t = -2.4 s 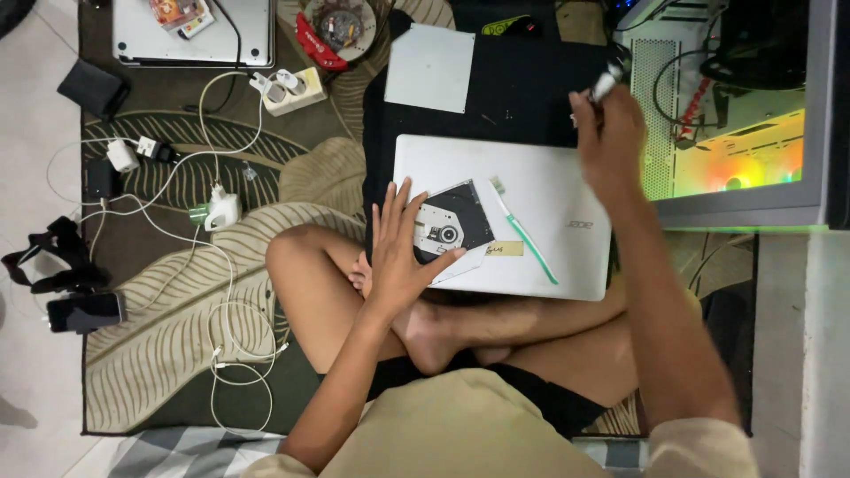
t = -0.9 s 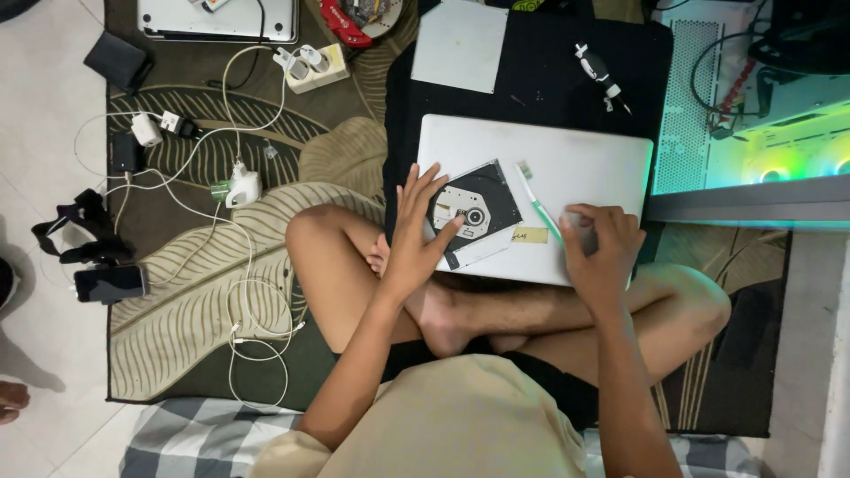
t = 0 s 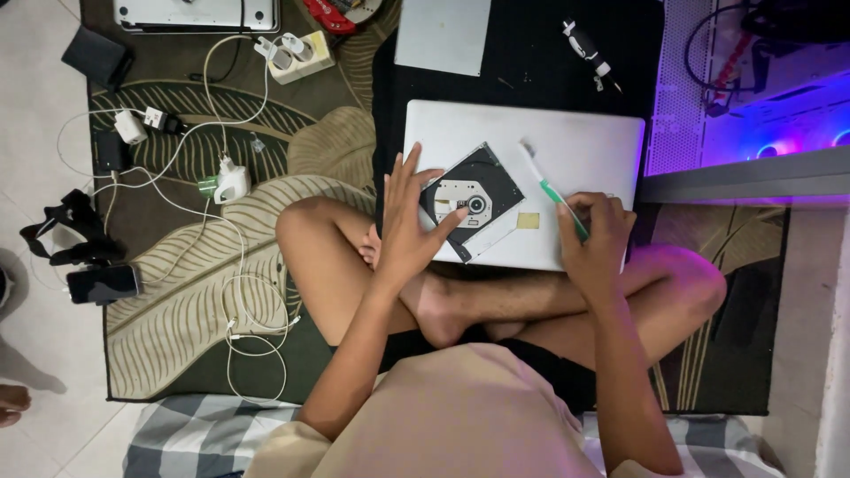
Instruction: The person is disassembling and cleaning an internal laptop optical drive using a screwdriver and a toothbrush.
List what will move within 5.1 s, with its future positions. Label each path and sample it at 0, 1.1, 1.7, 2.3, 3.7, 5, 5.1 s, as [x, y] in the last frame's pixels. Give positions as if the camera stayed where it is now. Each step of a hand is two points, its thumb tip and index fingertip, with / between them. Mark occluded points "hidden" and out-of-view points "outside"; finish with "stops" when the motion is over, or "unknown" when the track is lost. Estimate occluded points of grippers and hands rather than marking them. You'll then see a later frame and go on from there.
slim laptop optical drive: [473, 202] [471, 203] [474, 199] [474, 202] [476, 199] [457, 183] [446, 199]
green and white toothbrush: [555, 195] [508, 199] [489, 246] [484, 217] [507, 270] [554, 255] [501, 283]
left hand: [470, 213]/[444, 173] [466, 200]/[443, 175] [479, 259]/[429, 172] [478, 260]/[428, 172] [482, 266]/[434, 172] [459, 219]/[454, 143] [389, 197]/[438, 170]
right hand: [557, 205]/[567, 206] [485, 220]/[506, 194] [501, 263]/[500, 251] [504, 234]/[496, 222] [529, 300]/[528, 286] [568, 277]/[560, 252] [521, 303]/[511, 275]

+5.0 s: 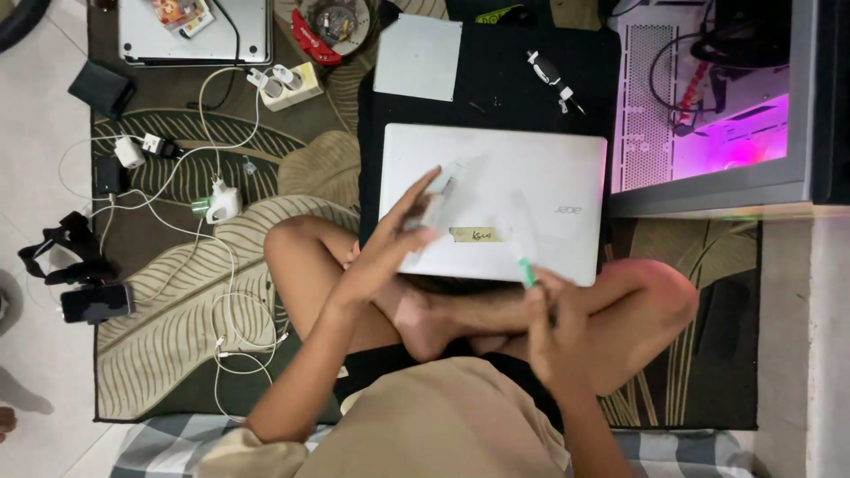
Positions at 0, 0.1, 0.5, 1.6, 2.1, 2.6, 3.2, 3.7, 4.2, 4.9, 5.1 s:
slim laptop optical drive: [436, 203] [427, 217] [452, 250] [418, 261] [415, 208] [442, 212] [445, 213] [452, 222] [458, 232] [450, 233] [448, 233]
green and white toothbrush: [526, 268] [474, 295] [502, 244] [547, 238] [495, 289] [488, 271] [466, 280] [548, 276] [479, 258] [448, 247] [448, 246]
left hand: [437, 235]/[434, 167] [373, 216]/[419, 191] [401, 230]/[466, 219] [353, 247]/[437, 220] [347, 208]/[430, 170] [381, 222]/[412, 188] [378, 220]/[417, 189] [389, 205]/[435, 184] [426, 202]/[459, 207] [424, 202]/[448, 206] [424, 205]/[447, 205]
right hand: [543, 290]/[537, 267] [498, 315]/[487, 288] [532, 276]/[530, 270] [574, 264]/[569, 241] [531, 310]/[523, 283] [510, 293]/[518, 275] [490, 300]/[489, 294] [559, 285]/[575, 253] [503, 254]/[492, 250] [493, 254]/[486, 254] [491, 256]/[485, 252]

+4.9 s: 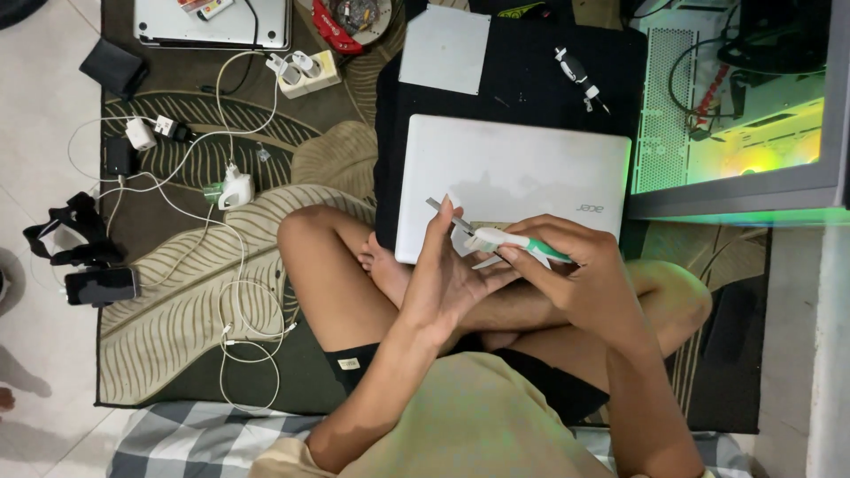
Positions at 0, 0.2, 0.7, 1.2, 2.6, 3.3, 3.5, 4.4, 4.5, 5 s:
slim laptop optical drive: [464, 228] [462, 228] [432, 259] [440, 268] [485, 242] [486, 243] [486, 243] [437, 275] [418, 288] [416, 281]
green and white toothbrush: [530, 244] [528, 244] [515, 205] [531, 195] stops
black and white screwdriver: [579, 77] [579, 77] [579, 77] [589, 78] [619, 244] [607, 241] [606, 243] [667, 114] [666, 75] [608, 78]
left hand: [442, 196]/[460, 200] [442, 199]/[458, 200] [377, 231]/[423, 224] [382, 243]/[440, 230] [438, 211]/[487, 217] [438, 212]/[487, 214] [437, 213]/[487, 211] [380, 250]/[443, 230] [379, 273]/[428, 244] [406, 289]/[375, 228]
right hand: [511, 251]/[505, 250] [509, 253]/[503, 248] [515, 223]/[515, 197] [594, 92]/[613, 77] [561, 248]/[568, 241] [562, 247]/[568, 240] [563, 248]/[568, 241] [640, 121]/[633, 125] [631, 93]/[643, 101] [604, 76]/[626, 74]

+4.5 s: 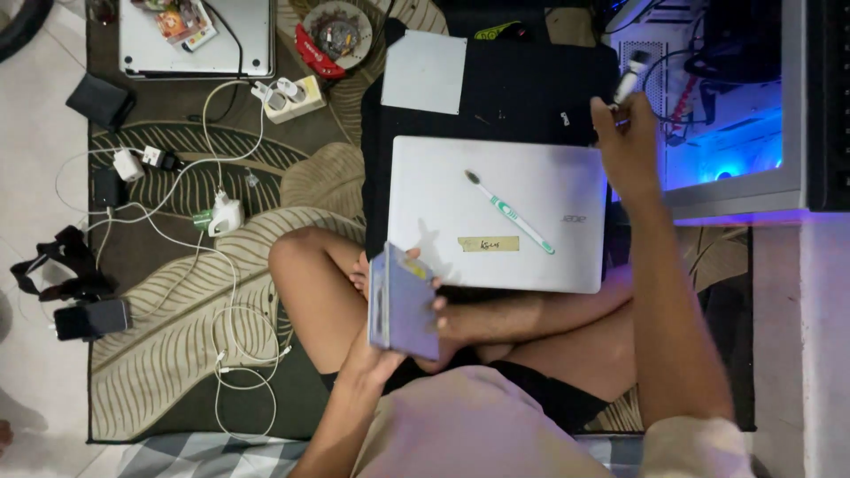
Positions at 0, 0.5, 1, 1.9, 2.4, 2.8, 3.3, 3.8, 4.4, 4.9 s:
slim laptop optical drive: [404, 303] [402, 296] [449, 252] [420, 242] [445, 226] [454, 218] [457, 215] [458, 212] [453, 216] [444, 238]
green and white toothbrush: [510, 212] [510, 212] [488, 215] [530, 219] [507, 278] [526, 261] [530, 248] [536, 257] [499, 288] [496, 300]
black and white screwdriver: [624, 90] [575, 94] [572, 102] stops
left hand: [364, 290]/[412, 259] [392, 304]/[359, 246] [453, 254]/[431, 210] [332, 232]/[404, 213] [374, 200]/[427, 163] [384, 196]/[435, 158] [386, 193]/[440, 155] [384, 194]/[438, 156] [385, 196]/[424, 161] [373, 209]/[436, 179]
right hand: [597, 107]/[609, 115] [573, 92]/[592, 90] [493, 258]/[496, 261] [539, 239]/[534, 236] [524, 305]/[516, 282] [536, 299]/[545, 279] [541, 279]/[543, 256] [547, 292]/[549, 267] [522, 311]/[513, 288] [523, 326]/[513, 312]

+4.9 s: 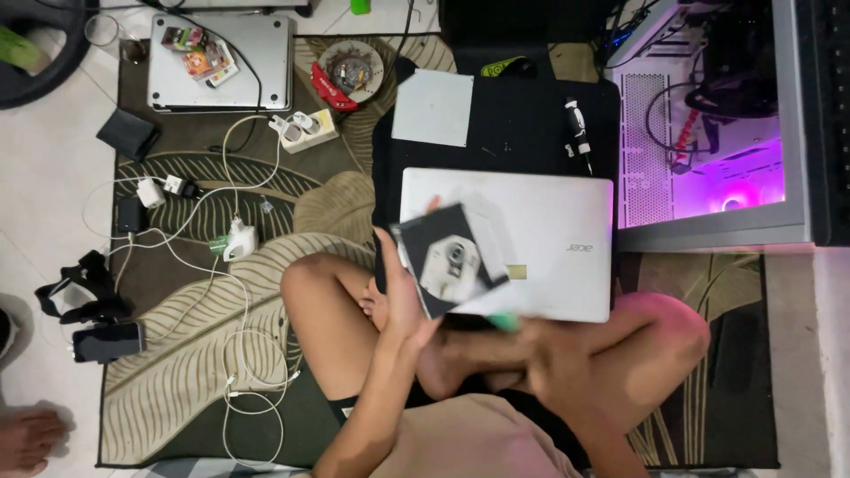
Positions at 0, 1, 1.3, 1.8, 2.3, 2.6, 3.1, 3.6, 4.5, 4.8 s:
slim laptop optical drive: [450, 259] [475, 269] [477, 267] [451, 273] [434, 263] [429, 260] [390, 273] [455, 280] [432, 243] [430, 240]
green and white toothbrush: [501, 320] [507, 300] [496, 303] [535, 271] [525, 300] [519, 299] [525, 256] stops
left hand: [381, 230]/[442, 201] [436, 252]/[484, 242] [441, 260]/[468, 246] [391, 248]/[397, 257] [358, 250]/[407, 240] [358, 248]/[410, 231] [319, 252]/[363, 240] [466, 305]/[453, 270] [428, 261]/[423, 244] [428, 258]/[424, 242]
right hand: [529, 347]/[519, 333] [531, 329]/[518, 305] [533, 332]/[514, 307] [558, 307]/[554, 277] [544, 326]/[540, 304] [536, 325]/[532, 303] [536, 269]/[537, 263] [500, 300]/[506, 294] [543, 165]/[542, 161] [515, 162]/[506, 158]

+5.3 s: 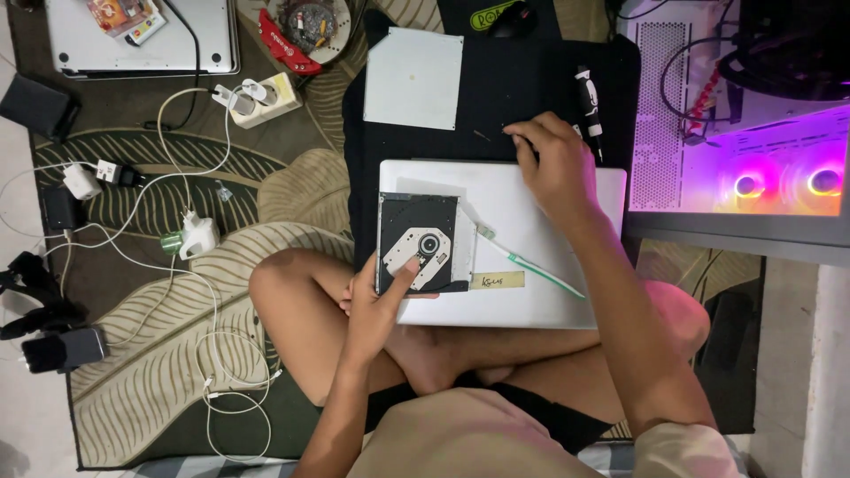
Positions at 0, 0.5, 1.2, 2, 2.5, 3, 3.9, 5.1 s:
slim laptop optical drive: [424, 243] [423, 244] [425, 236] [451, 238] [433, 251] [433, 278] stops
black and white screwdriver: [590, 112] [590, 112] [590, 112] [590, 112] [590, 112] [605, 75] [402, 401] [402, 391]
tiny dark screw: hidden [503, 137] [553, 190] [549, 213] stops
left hand: [415, 269]/[410, 245] [418, 268]/[413, 243] [426, 260]/[410, 219] [465, 265]/[423, 220] [438, 261]/[383, 222] [437, 295]/[373, 254] [416, 387]/[420, 394] [418, 363]/[429, 356]
right hand: [519, 141]/[508, 137] [509, 138]/[508, 133] [549, 187]/[557, 182] [543, 209]/[552, 192] [558, 194]/[562, 187] [607, 98]/[615, 110] [593, 295]/[598, 275] [485, 246]/[477, 237]

